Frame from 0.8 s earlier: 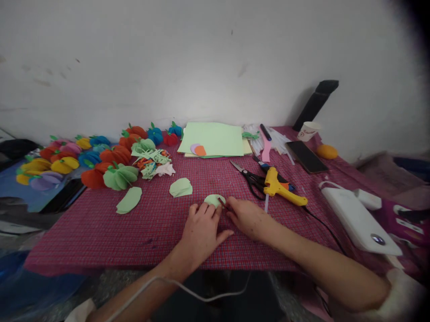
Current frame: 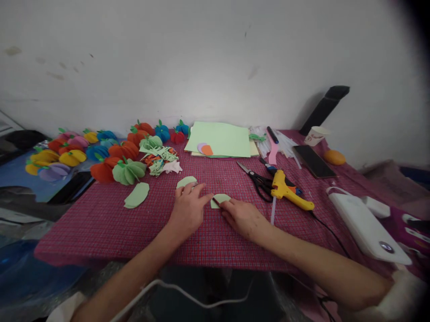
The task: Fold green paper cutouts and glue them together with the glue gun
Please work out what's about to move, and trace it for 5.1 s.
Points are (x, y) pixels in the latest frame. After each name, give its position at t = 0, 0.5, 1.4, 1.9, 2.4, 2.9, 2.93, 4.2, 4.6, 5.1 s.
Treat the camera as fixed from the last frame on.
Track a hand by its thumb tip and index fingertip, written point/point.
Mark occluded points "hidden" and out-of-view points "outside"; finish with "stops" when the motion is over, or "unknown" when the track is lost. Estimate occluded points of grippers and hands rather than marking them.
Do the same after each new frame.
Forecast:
red pencil: (220, 206) (222, 203) (225, 198) (221, 199) (227, 203) (235, 222) (236, 224) (241, 208) (235, 212) (236, 214)
left hand: (203, 203)/(214, 196) (214, 198)/(217, 200) (221, 221)/(222, 207) (229, 227)/(219, 209) (224, 219)/(222, 208) (224, 218)/(225, 206) (225, 218)/(225, 206) (223, 227)/(223, 209) stops
right hand: (225, 212)/(222, 210) (227, 218)/(221, 216) (232, 204)/(224, 199) (228, 205)/(221, 199) (231, 213)/(227, 207) (235, 220)/(232, 218) (235, 221)/(233, 218) (241, 215)/(237, 209) (239, 219)/(234, 212) (239, 221)/(234, 213)

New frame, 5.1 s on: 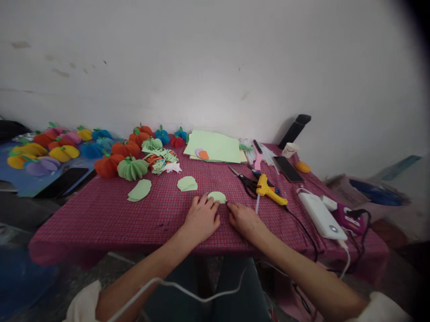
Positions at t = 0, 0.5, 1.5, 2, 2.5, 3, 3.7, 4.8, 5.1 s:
red pencil: (230, 207) (225, 200) (219, 198) (218, 199) (216, 200) (213, 202) (227, 198) (223, 202) (229, 200)
left hand: (220, 215)/(221, 203) (221, 214)/(220, 204) (217, 210)/(215, 201) (205, 196)/(210, 189) (212, 191)/(215, 196) (213, 191)/(216, 196) (207, 198)/(212, 198) (208, 211)/(216, 206) (208, 211)/(216, 206)
right hand: (233, 212)/(228, 206) (229, 205)/(224, 199) (223, 202)/(220, 200) (222, 200)/(220, 199) (218, 201)/(218, 201) (216, 206)/(215, 205) (231, 202)/(230, 202) (227, 202)/(225, 203) (232, 204)/(230, 204)

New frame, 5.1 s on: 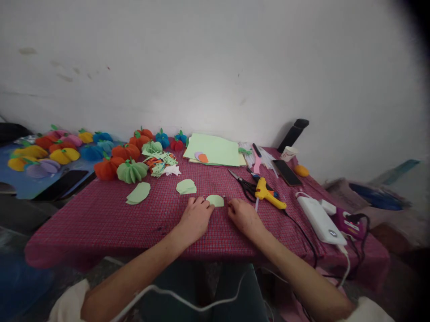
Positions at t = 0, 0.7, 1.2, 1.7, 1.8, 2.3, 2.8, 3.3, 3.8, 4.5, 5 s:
red pencil: (228, 203) (230, 206) (219, 201) (225, 201) (230, 200) (214, 203) (233, 196) stops
left hand: (207, 214)/(215, 209) (207, 214)/(213, 209) (206, 212)/(212, 210) (207, 214)/(212, 210) (207, 214)/(212, 211) (209, 197)/(213, 199) (204, 200)/(211, 199) (211, 205)/(215, 205) (203, 189)/(211, 187) (191, 177)/(199, 173) (195, 181)/(203, 177)
right hand: (231, 207)/(229, 208) (233, 211)/(232, 212) (223, 204)/(221, 204) (228, 203)/(227, 204) (233, 202)/(231, 204) (217, 207)/(214, 205) (237, 200)/(236, 202) (236, 190)/(234, 192) (276, 190)/(273, 185) (269, 199)/(267, 188) (266, 197)/(269, 190)

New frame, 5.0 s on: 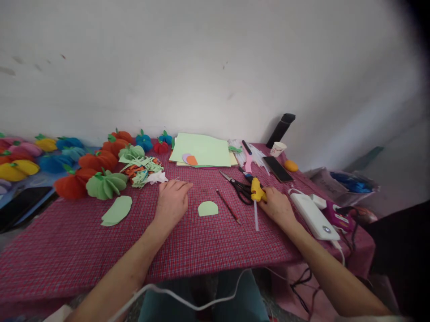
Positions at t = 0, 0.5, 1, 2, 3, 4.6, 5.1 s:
yellow glue gun: (259, 191) (256, 190) (237, 197) (226, 200) (222, 198) (229, 196) (225, 200)
left hand: (184, 191)/(193, 185) (215, 237)/(216, 223) (218, 235)/(216, 219) (218, 236)/(214, 221) stops
right hand: (261, 199)/(263, 191) (250, 197)/(244, 199) (231, 211)/(232, 213) (220, 213)/(223, 216) (218, 208)/(212, 206) (225, 207)/(223, 208) (222, 210)/(223, 213)

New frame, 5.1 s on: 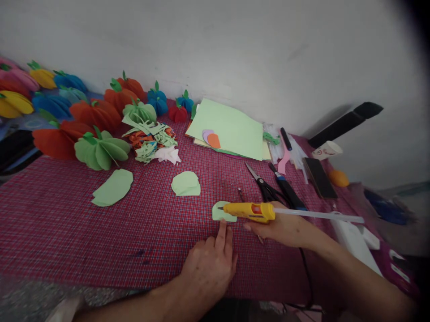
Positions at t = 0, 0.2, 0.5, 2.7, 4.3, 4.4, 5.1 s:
yellow glue gun: (253, 211) (251, 210) (253, 208) (267, 212) (272, 220) stops
right hand: (246, 224)/(245, 225) (244, 223)/(240, 221) (246, 217)/(243, 216) (262, 222)/(260, 224) (269, 230)/(266, 231) unknown

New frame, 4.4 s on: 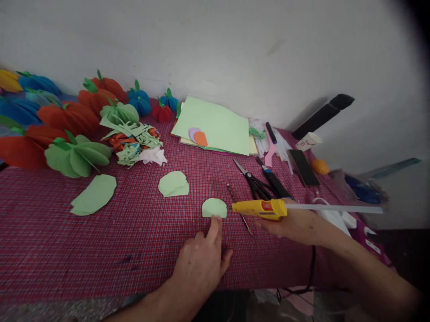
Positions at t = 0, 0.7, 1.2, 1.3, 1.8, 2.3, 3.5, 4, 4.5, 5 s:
yellow glue gun: (259, 211) (261, 212) (259, 212) (259, 212) (258, 213) (256, 208) (242, 198) (235, 201) (237, 199) (240, 197)

